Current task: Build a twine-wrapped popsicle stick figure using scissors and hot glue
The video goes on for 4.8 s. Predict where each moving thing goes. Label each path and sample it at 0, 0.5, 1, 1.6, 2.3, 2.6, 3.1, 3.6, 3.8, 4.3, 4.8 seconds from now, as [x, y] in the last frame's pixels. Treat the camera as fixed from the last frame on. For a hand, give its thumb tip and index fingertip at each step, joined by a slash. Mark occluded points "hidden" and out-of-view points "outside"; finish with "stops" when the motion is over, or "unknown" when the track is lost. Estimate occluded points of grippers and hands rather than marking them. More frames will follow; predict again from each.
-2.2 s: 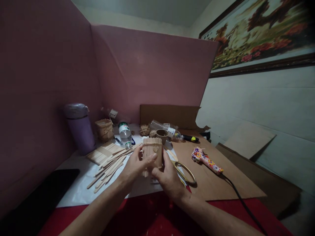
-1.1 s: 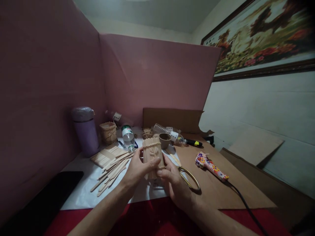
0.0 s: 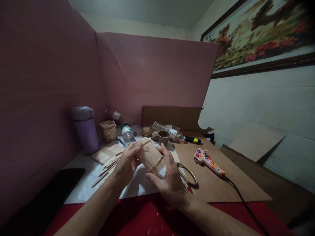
twine-wrapped popsicle stick cylinder: [151, 156] [153, 157] [150, 162] [147, 166] stops
small woven basket: [108, 130] [108, 130] [108, 130] [108, 130] [117, 131] [117, 130] [115, 130] [117, 129] [118, 129] [115, 130] [115, 130]
left hand: [143, 144]/[146, 141] [144, 145]/[145, 141] [125, 140]/[121, 138] [109, 126]/[108, 119] [120, 122]/[116, 125] [121, 124]/[116, 126] [112, 128]/[114, 125] unknown
right hand: [149, 172]/[161, 144] [150, 167]/[157, 148] [148, 171]/[157, 151] [147, 175]/[153, 156] stops

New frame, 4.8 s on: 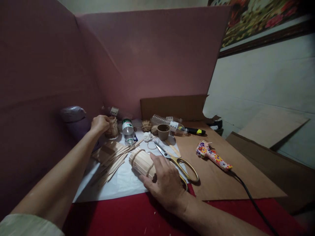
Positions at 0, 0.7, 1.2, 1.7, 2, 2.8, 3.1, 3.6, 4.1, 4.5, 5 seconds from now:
twine-wrapped popsicle stick cylinder: [144, 164] [143, 163] [144, 163] [147, 158] [152, 150] [146, 154] [146, 154] [146, 155] [143, 155] [142, 158] [147, 162]
left hand: [111, 122]/[110, 121] [113, 122]/[112, 122] [112, 123]/[112, 121] [132, 128]/[129, 124] [132, 140]/[132, 143] [146, 161]/[150, 149] [145, 159]/[150, 150] [147, 158]/[150, 152] [145, 157]/[147, 151] [145, 156]/[143, 153] unknown
right hand: [143, 175]/[149, 155] [143, 175]/[149, 155] [144, 174]/[149, 154] [146, 166]/[153, 151] [153, 153]/[157, 146] [149, 160]/[151, 149] [147, 163]/[151, 150] [145, 165]/[150, 151] [164, 152]/[158, 149] [158, 154]/[155, 149] [143, 170]/[150, 155]

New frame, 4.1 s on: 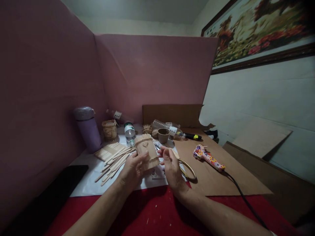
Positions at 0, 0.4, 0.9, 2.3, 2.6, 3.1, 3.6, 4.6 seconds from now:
twine-wrapped popsicle stick cylinder: [147, 152] [145, 155] [149, 160] [153, 166] stops
right hand: [166, 148]/[159, 147] [160, 150]/[157, 148] [147, 165]/[152, 153] [157, 151]/[159, 151] [158, 150]/[158, 152] [168, 141]/[166, 148] [167, 144]/[166, 150] [166, 146]/[165, 152]

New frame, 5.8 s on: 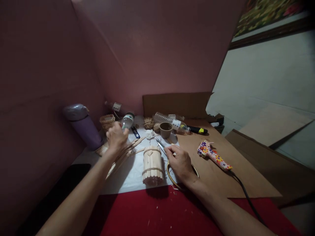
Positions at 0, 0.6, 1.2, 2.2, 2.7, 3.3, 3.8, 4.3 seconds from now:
twine-wrapped popsicle stick cylinder: [153, 166] [153, 166] [153, 166] [153, 166] [153, 166] [153, 166] [153, 164] [141, 157]
clear bottle with green label: [127, 123] [123, 116] [123, 116] [129, 109] [144, 114] stops
left hand: [126, 128]/[122, 125] [118, 106]/[117, 104] [124, 100]/[122, 97] [126, 93]/[123, 90] [132, 96]/[131, 97] [145, 140]/[141, 141] [154, 153]/[142, 142] [142, 149]/[131, 136]
right hand: [166, 147]/[165, 154] [166, 149]/[164, 154] [165, 149]/[163, 154] [164, 149]/[163, 156] [166, 148]/[164, 154] [167, 149]/[162, 150] [163, 154]/[158, 154] [173, 142]/[169, 147]

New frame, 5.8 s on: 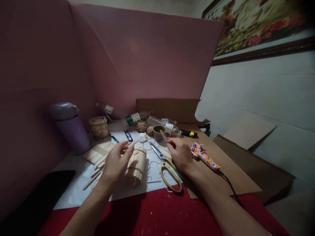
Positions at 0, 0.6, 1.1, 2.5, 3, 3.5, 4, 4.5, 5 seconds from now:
gold-handled scissors: [165, 165] [165, 165] [165, 165] [165, 162] [181, 161] [184, 149] [160, 142] [159, 154] [156, 154]
single wooden popsicle stick: [165, 139] [148, 169] [138, 156] [117, 144] [117, 143] [121, 144] [126, 133] [135, 129] [128, 133]
left hand: [134, 145]/[130, 142] [140, 147]/[142, 154] [121, 137]/[134, 144] [114, 138]/[117, 142] [126, 140]/[123, 142] [130, 141]/[127, 144] [132, 130]/[129, 136] [139, 126]/[137, 132] [133, 132]/[131, 135]
right hand: [170, 144]/[166, 144] [150, 166]/[149, 178] [148, 162]/[149, 169] [174, 168]/[171, 165] [176, 163]/[174, 168] [195, 151]/[175, 147] [158, 145]/[154, 148] [166, 154]/[155, 165] [162, 156]/[153, 165]

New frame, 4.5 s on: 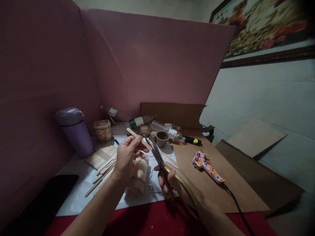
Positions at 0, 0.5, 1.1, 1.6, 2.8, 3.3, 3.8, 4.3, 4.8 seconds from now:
gold-handled scissors: [164, 168] [160, 168] [161, 169] [159, 168] [188, 150] [164, 170] [163, 169] stops
single wooden popsicle stick: [140, 139] [132, 142] [137, 144] [136, 144] [170, 189] [152, 165] [152, 166] [153, 168] [151, 168]
left hand: [144, 136]/[142, 141] [138, 141]/[135, 144] [142, 143]/[139, 146] [140, 143]/[137, 144] [179, 175]/[175, 185] [154, 152]/[152, 159] stops
right hand: [171, 170]/[159, 177] [166, 170]/[156, 176] [165, 174]/[156, 180] [166, 172]/[154, 173] [175, 159]/[179, 148] [170, 172]/[161, 183] [167, 173]/[158, 176] [157, 183]/[159, 176] [165, 180]/[157, 177]

